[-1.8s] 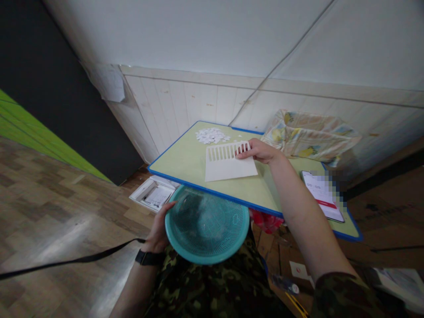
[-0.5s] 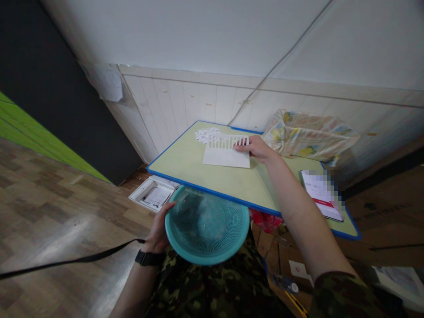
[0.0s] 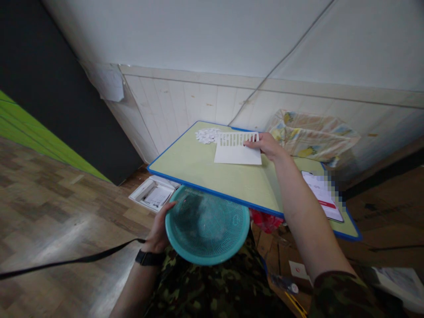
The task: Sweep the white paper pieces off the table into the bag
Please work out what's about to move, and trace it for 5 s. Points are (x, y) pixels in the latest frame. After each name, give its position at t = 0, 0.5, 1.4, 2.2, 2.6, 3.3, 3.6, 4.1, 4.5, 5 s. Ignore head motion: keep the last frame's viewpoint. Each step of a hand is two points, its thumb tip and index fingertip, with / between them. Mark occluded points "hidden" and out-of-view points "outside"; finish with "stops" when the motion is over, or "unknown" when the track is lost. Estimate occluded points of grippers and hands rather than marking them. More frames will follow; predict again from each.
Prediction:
white slotted plastic panel: (238, 148) (237, 152) (232, 160) (231, 157) (230, 152) (234, 148) (235, 154) (238, 159) (234, 157) (232, 157)
right hand: (243, 146)/(244, 143) (244, 150)/(245, 146) (242, 159)/(242, 156) (241, 156)/(239, 152) (236, 150)/(238, 148) (240, 145)/(242, 143) (243, 151)/(245, 149) (245, 155)/(245, 153) (242, 154)/(243, 152) (240, 154)/(241, 153)

